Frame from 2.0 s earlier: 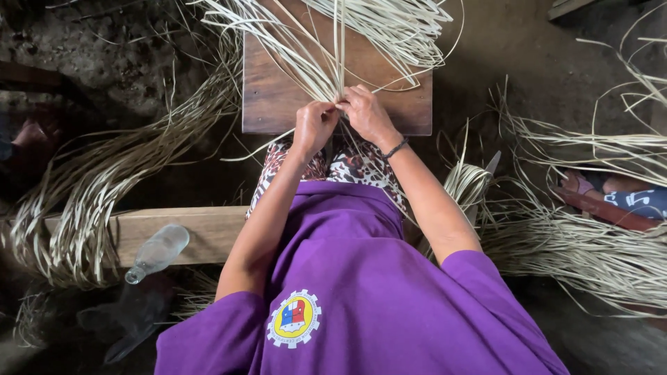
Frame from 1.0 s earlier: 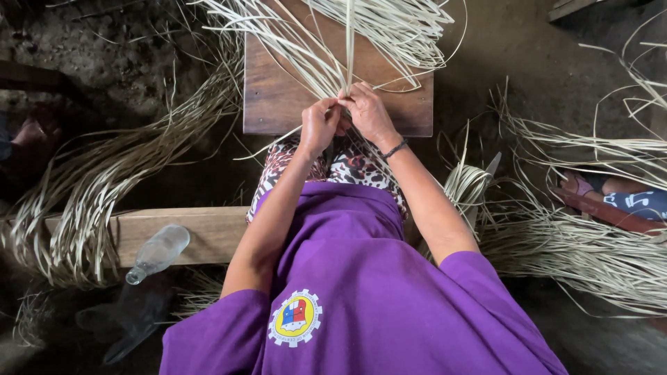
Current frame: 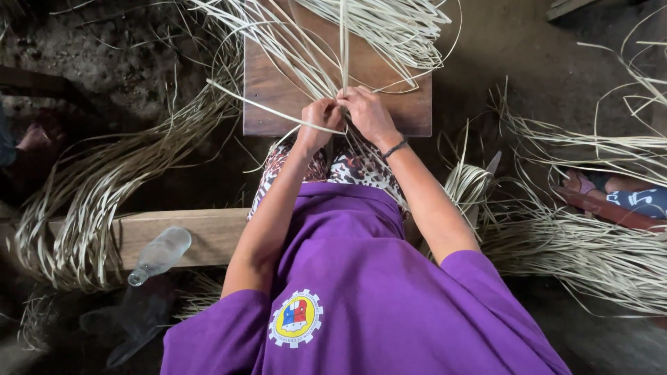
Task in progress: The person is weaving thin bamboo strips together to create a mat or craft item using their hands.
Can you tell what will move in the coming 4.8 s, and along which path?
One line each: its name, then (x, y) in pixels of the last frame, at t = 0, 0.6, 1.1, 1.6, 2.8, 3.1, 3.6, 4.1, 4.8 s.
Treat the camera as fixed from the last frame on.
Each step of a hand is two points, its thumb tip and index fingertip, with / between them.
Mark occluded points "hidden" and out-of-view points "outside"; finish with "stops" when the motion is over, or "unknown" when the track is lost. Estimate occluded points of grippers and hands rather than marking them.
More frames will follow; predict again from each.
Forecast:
right hand: (338, 101)/(339, 102) (346, 106)/(342, 106) (336, 99)/(339, 99) (344, 101)/(341, 98) (330, 125)/(331, 115) (421, 143)/(430, 131) (355, 115)/(375, 97) (248, 33)/outside (410, 89)/(416, 88)

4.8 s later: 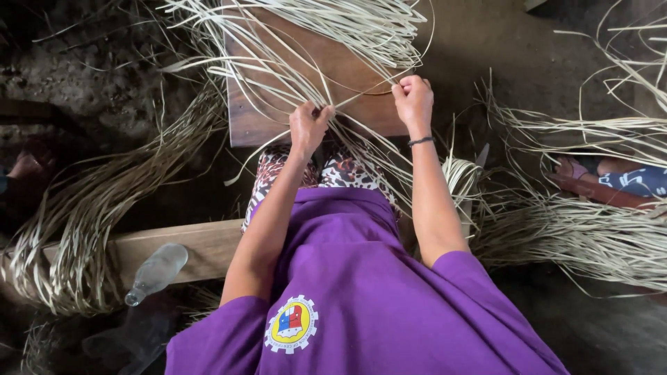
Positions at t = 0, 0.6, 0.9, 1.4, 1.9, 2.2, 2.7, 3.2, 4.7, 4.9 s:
thin bamboo strip: (377, 69) (361, 73) (393, 85) (484, 142) (206, 116) (315, 135) (255, 113) (225, 131) (254, 149) (254, 150)
left hand: (328, 110)/(320, 120) (329, 112)/(319, 120) (326, 110)/(316, 117) (326, 113)/(315, 116) (344, 153)/(337, 141) (329, 139)/(323, 131) (175, 130)/(179, 135) (275, 107)/(273, 104) (317, 111)/(322, 116) (319, 113)/(322, 115)
right hand: (395, 88)/(402, 87) (434, 91)/(442, 85) (450, 127)/(451, 127) (658, 201)/(656, 199) (354, 143)/(338, 140) (331, 134)/(325, 136) (372, 104)/(372, 110) (341, 104)/(345, 106) (329, 108)/(323, 110) (322, 107)/(317, 107)

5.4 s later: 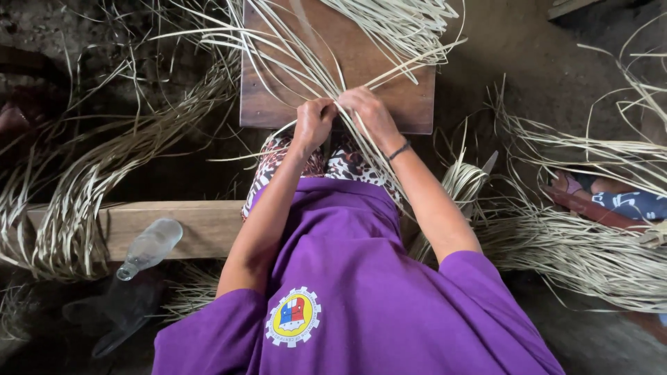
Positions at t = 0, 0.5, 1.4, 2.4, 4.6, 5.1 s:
left hand: (334, 110)/(338, 106) (336, 111)/(339, 104) (336, 109)/(338, 104) (342, 105)/(334, 110) (336, 108)/(323, 114) (356, 136)/(359, 98)
right hand: (343, 106)/(339, 105) (342, 95)/(335, 92) (345, 114)/(338, 105) (403, 176)/(404, 141) (655, 162)/(644, 153) (355, 124)/(361, 126)

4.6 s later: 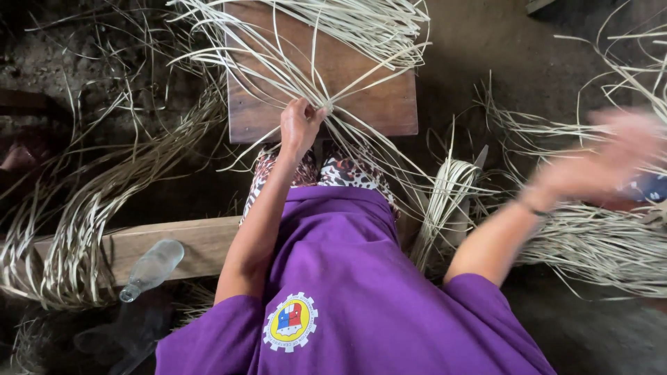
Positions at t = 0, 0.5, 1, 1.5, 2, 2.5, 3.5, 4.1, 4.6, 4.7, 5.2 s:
thin bamboo strip: hidden (405, 101) (326, 114) (449, 68) (445, 65) (218, 112) (203, 124) (202, 127) (208, 122) (203, 102) (202, 101)
left hand: (324, 112)/(311, 118) (342, 136)/(340, 99) (280, 92)/(287, 98) (180, 61)/(185, 54) (314, 131)/(313, 131) (269, 110)/(269, 113) (321, 110)/(317, 109) (317, 109)/(318, 108) (318, 109)/(317, 106) (322, 110)/(319, 106) (320, 104)/(321, 107)
right hand: (630, 136)/(618, 128) (340, 125)/(346, 126) (358, 121)/(357, 125) (517, 94)/(520, 91) (345, 109)/(346, 107) (335, 97)/(336, 94) (337, 111)/(336, 98) (321, 101)/(324, 99) (323, 98)/(325, 97) (324, 97)/(325, 96) (327, 103)/(325, 106)

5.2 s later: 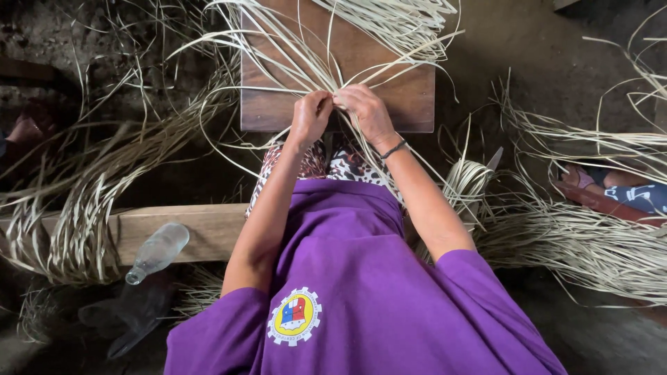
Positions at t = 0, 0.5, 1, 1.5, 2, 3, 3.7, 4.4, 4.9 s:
thin bamboo strip: (211, 95) (206, 107) (205, 110) (204, 110) (206, 113) (205, 114) (205, 101) hidden hidden
right hand: (337, 101)/(335, 105) (335, 92)/(334, 90) (341, 105)/(342, 108) (332, 100)/(327, 87) (332, 51)/(341, 32) (319, 125)/(325, 131) (452, 110)/(455, 108) (363, 78)/(368, 68) (449, 48)/(444, 29)

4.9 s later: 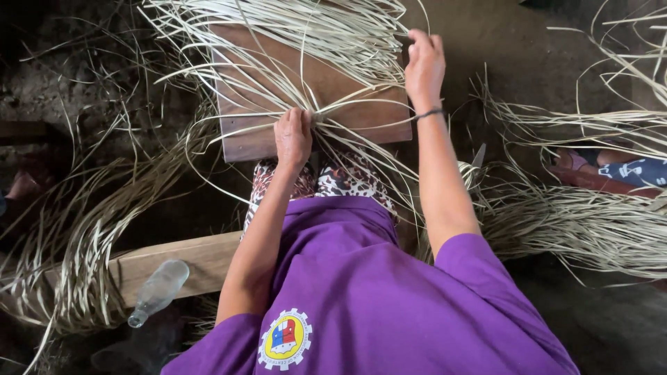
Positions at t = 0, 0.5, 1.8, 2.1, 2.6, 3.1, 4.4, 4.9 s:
thin bamboo strip: hidden hidden (359, 23) (362, 37) (331, 71) (325, 69) (342, 94) (300, 98)
left hand: (309, 114)/(303, 122) (310, 114)/(308, 122) (309, 116)/(305, 119) (305, 113)/(304, 120) (358, 92)/(359, 95) (257, 33)/(255, 24) (363, 101)/(364, 103) (87, 72)/(102, 78)
right hand: (414, 55)/(406, 38) (398, 41)/(387, 35) (395, 40)/(394, 37) (409, 68)/(407, 70) (387, 118)/(383, 118) (438, 129)/(436, 127) (398, 125)/(396, 123) (466, 121)/(464, 118)

